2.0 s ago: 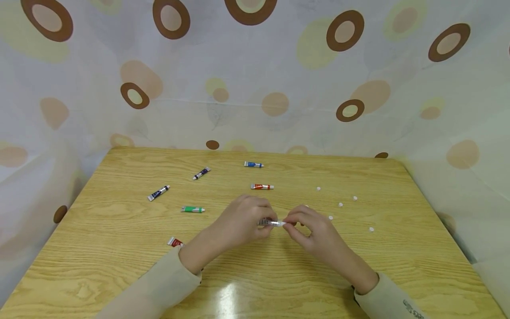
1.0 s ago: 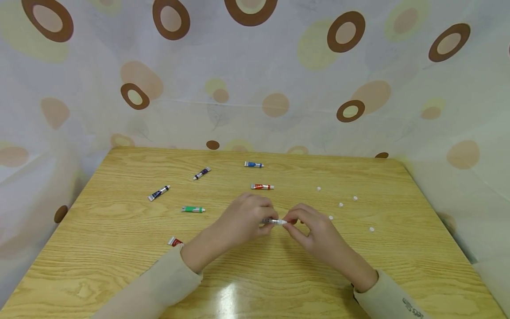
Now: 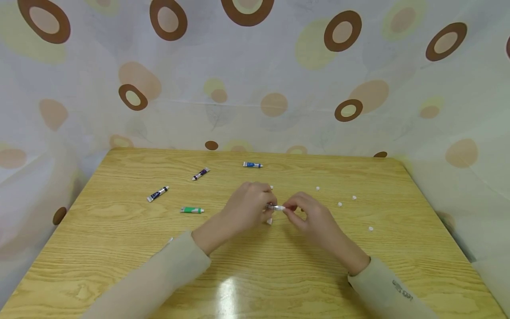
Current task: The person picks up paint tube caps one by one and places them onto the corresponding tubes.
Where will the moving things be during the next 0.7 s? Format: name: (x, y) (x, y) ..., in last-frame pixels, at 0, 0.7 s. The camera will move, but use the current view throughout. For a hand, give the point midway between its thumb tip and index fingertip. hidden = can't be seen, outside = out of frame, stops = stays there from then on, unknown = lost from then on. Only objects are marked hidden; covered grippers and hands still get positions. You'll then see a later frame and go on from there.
white paint tube: (275, 207) (268, 192)
small white cap: (284, 208) (276, 193)
left hand: (279, 207) (275, 193)
right hand: (289, 209) (306, 203)

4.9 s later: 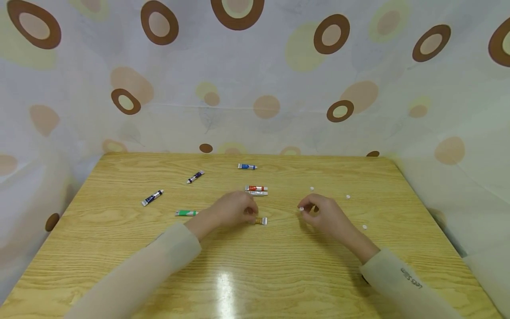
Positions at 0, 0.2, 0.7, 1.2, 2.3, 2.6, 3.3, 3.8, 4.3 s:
ochre paint tube: hidden (258, 221) (258, 222) (259, 223) (253, 206) (258, 207) (262, 213) (263, 216) (262, 219)
small white cap: hidden (301, 210) (298, 211) (296, 212) (292, 213) (291, 213) (287, 212) (281, 216) (276, 219)

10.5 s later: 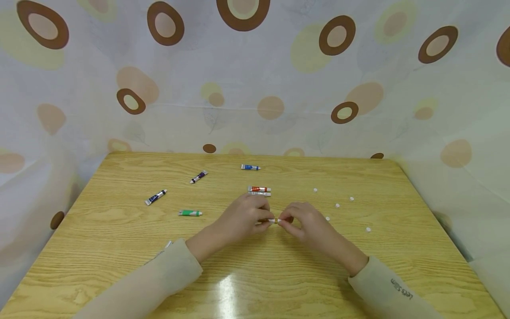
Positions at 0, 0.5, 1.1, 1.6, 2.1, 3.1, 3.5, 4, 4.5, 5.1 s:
ochre paint tube: (269, 221) (268, 213) (265, 203) stops
small white cap: (279, 221) (277, 214) (272, 203) stops
left hand: (277, 219) (274, 213) (271, 202) (269, 201) stops
right hand: (284, 221) (288, 214) (304, 209) (322, 209) (333, 215) (327, 220) stops

